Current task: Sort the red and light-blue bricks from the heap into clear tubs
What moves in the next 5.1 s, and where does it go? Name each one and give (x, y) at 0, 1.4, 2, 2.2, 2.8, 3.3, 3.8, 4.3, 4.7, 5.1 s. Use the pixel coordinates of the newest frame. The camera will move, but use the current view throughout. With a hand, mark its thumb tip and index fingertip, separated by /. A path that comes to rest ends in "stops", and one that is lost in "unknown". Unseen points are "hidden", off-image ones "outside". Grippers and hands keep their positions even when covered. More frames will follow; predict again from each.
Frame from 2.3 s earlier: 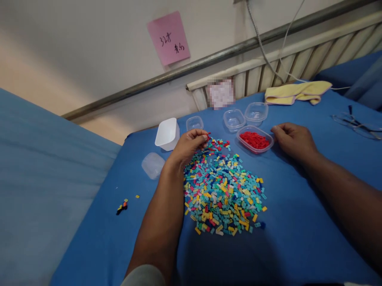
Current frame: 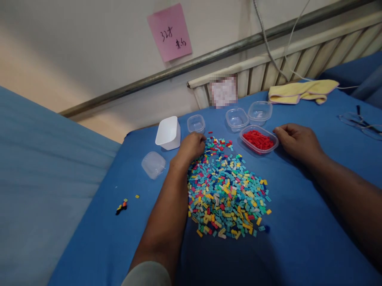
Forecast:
left hand: (202, 144)/(208, 142) (209, 152)/(214, 153) (210, 152)/(214, 152) (211, 147)/(215, 147) (215, 154)/(219, 155) (215, 156)/(219, 157) (228, 144)/(234, 142) (248, 129)/(253, 129) (240, 127)/(244, 127) (217, 138)/(220, 137)

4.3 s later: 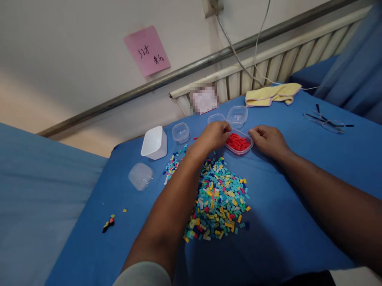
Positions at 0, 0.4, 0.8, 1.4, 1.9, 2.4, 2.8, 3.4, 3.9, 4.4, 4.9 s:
left hand: (227, 135)/(231, 134) (219, 134)/(223, 133) (201, 145)/(204, 144) (189, 148)/(191, 148) (195, 143)/(197, 143) (195, 141)/(196, 140) (194, 140)/(195, 139) (194, 146)/(197, 145) (196, 150)/(199, 150) (198, 150)/(200, 152) (227, 134)/(231, 134)

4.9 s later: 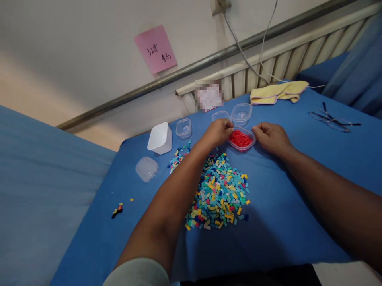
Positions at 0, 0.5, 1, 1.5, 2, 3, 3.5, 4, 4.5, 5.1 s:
heap of multicolored bricks: (218, 190) (218, 190) (209, 187) (207, 188) (200, 187) (201, 191) stops
left hand: (229, 130)/(233, 130) (215, 139)/(216, 137) (223, 198)/(220, 173) (215, 191)/(211, 170) (208, 203)/(204, 178) (167, 169)/(165, 182) (167, 167)/(166, 180) stops
right hand: (253, 129)/(253, 134) (253, 129)/(253, 135) (260, 128)/(260, 134) (231, 185)/(228, 180) (220, 214)/(213, 187) (219, 159)/(219, 157) (218, 156)/(217, 153) (215, 147)/(216, 146) (218, 150)/(217, 147) (211, 151)/(212, 152)

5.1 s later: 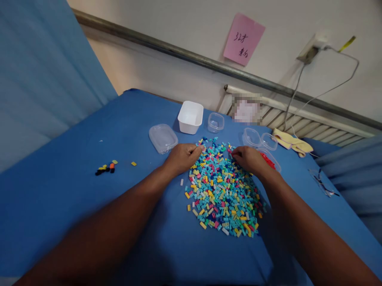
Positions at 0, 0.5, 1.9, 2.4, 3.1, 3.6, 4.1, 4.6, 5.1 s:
heap of multicolored bricks: (223, 189) (223, 189) (223, 189) (223, 189) (223, 189) (223, 189) (223, 189) (223, 189) (227, 183)
left hand: (204, 147)/(192, 160) (204, 147)/(192, 160) (203, 147)/(193, 160) (203, 147)/(193, 160) (204, 147)/(193, 160) (204, 148)/(193, 160) (204, 147)/(193, 160) (206, 149)/(196, 159) (243, 205)/(241, 181)
right hand: (235, 156)/(233, 157) (234, 157)/(232, 157) (241, 151)/(236, 149) (238, 153)/(234, 154) (236, 161)/(232, 160) (239, 162)/(234, 160) (276, 159)/(274, 156) (303, 191)/(300, 188) (296, 188)/(296, 182)

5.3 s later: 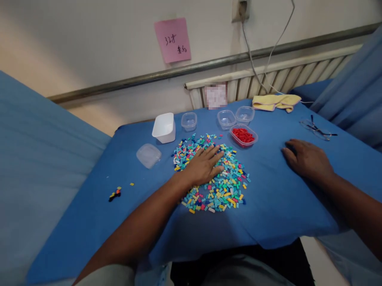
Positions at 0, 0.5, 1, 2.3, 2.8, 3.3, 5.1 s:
heap of multicolored bricks: (210, 173) (210, 173) (209, 172) (204, 162) (200, 161) (200, 159) (190, 156)
left hand: (224, 169)/(223, 153) (216, 146)/(211, 138) (230, 194)/(220, 169) (214, 191)/(206, 168) (202, 190)/(194, 164) (205, 174)/(198, 154) (233, 158)/(230, 156)
right hand: (283, 149)/(286, 143) (283, 148)/(286, 144) (284, 149)/(286, 145) (216, 180)/(217, 160) (219, 154)/(223, 145) (208, 154)/(207, 144) unknown

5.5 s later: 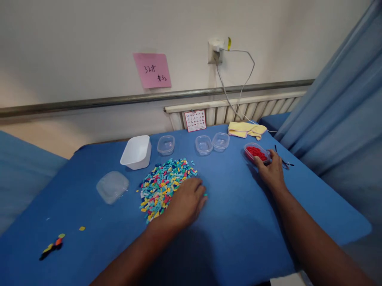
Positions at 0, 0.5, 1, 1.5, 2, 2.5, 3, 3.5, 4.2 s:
empty clear plastic tub: (220, 142) (220, 142) (225, 147) (215, 174) (222, 170) (222, 170) (220, 171) stops
heap of multicolored bricks: (168, 187) (169, 189) (168, 195) (168, 194) (172, 185) (173, 186) (170, 185) (173, 187) (175, 192)
left hand: (205, 198)/(204, 195) (202, 211)/(202, 210) (209, 236)/(205, 240) (216, 224)/(209, 200) (188, 198)/(186, 183) (194, 188)/(190, 174) (205, 184)/(205, 176) (187, 205)/(187, 189) (146, 188)/(155, 183)
right hand: (256, 157)/(269, 150) (238, 167)/(238, 157) (226, 155)/(225, 152) (221, 190)/(215, 181) (234, 161)/(231, 160) (234, 159)/(229, 163) (228, 165)/(226, 165) (229, 164)/(227, 165) (230, 165)/(230, 167)

